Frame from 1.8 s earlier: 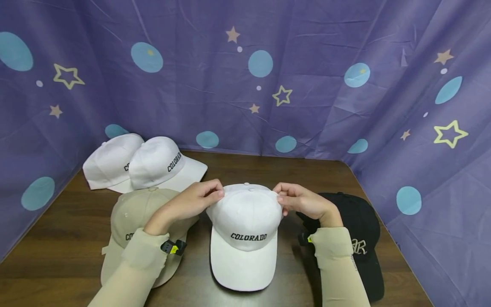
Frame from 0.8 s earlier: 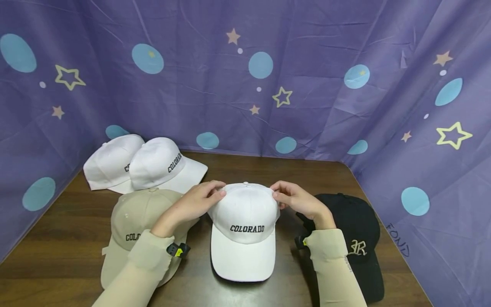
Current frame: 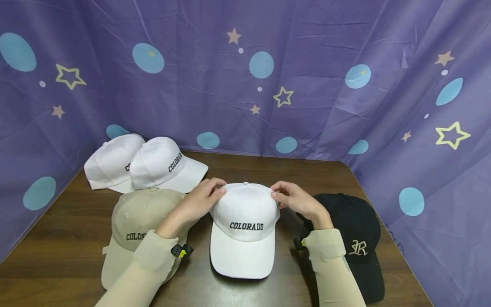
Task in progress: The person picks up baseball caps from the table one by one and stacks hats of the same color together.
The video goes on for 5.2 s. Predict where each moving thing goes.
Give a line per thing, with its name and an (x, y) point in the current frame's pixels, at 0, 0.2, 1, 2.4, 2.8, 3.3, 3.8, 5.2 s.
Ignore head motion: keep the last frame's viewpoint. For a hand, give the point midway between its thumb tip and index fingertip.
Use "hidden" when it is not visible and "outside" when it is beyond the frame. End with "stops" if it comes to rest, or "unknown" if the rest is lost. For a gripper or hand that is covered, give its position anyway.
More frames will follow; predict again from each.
white Colorado baseball cap: (164, 165) (164, 165) (164, 165) (164, 165) (164, 165) (164, 165) (167, 165) (183, 134)
left hand: (219, 187) (219, 187) (218, 184) (213, 178) (192, 161) (148, 137) (132, 155) (153, 121)
right hand: (265, 194) (265, 194) (264, 191) (273, 179) (277, 176) stops

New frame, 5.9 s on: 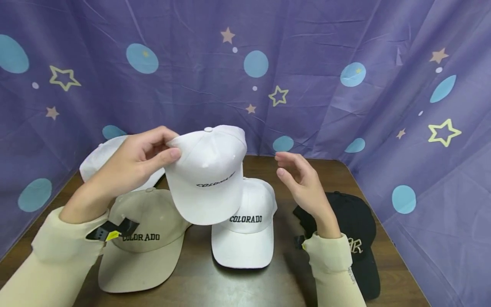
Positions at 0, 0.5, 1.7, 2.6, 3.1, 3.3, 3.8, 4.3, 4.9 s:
white Colorado baseball cap: (207, 173) (225, 198) (243, 228) (243, 226) (243, 226) (244, 226) (245, 223) stops
left hand: (175, 152) (190, 171) (215, 191) (216, 190) stops
right hand: (271, 164) (268, 161) (268, 195) (266, 195) (266, 197) (266, 197) (266, 197) (268, 200) (268, 201)

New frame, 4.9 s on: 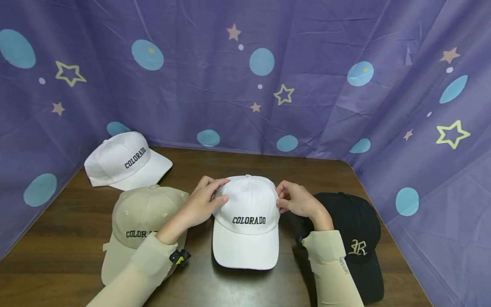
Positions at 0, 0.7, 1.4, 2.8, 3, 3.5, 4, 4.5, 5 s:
white Colorado baseball cap: (125, 162) (125, 162) (125, 162) (125, 162) (125, 162) (129, 162) (129, 161) (136, 163) (152, 160)
left hand: (222, 188) (222, 188) (221, 187) (163, 153) (141, 144) (99, 145) (86, 154) (96, 163) (123, 162)
right hand: (271, 200) (271, 201) (272, 200) (277, 187) stops

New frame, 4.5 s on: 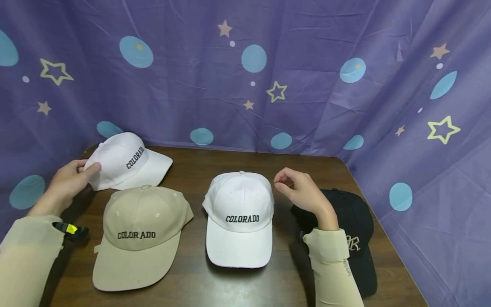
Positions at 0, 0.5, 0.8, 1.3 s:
white Colorado baseball cap: (126, 163) (142, 160) (141, 155) (155, 132)
left hand: (85, 163) (114, 163) (120, 148) (124, 133)

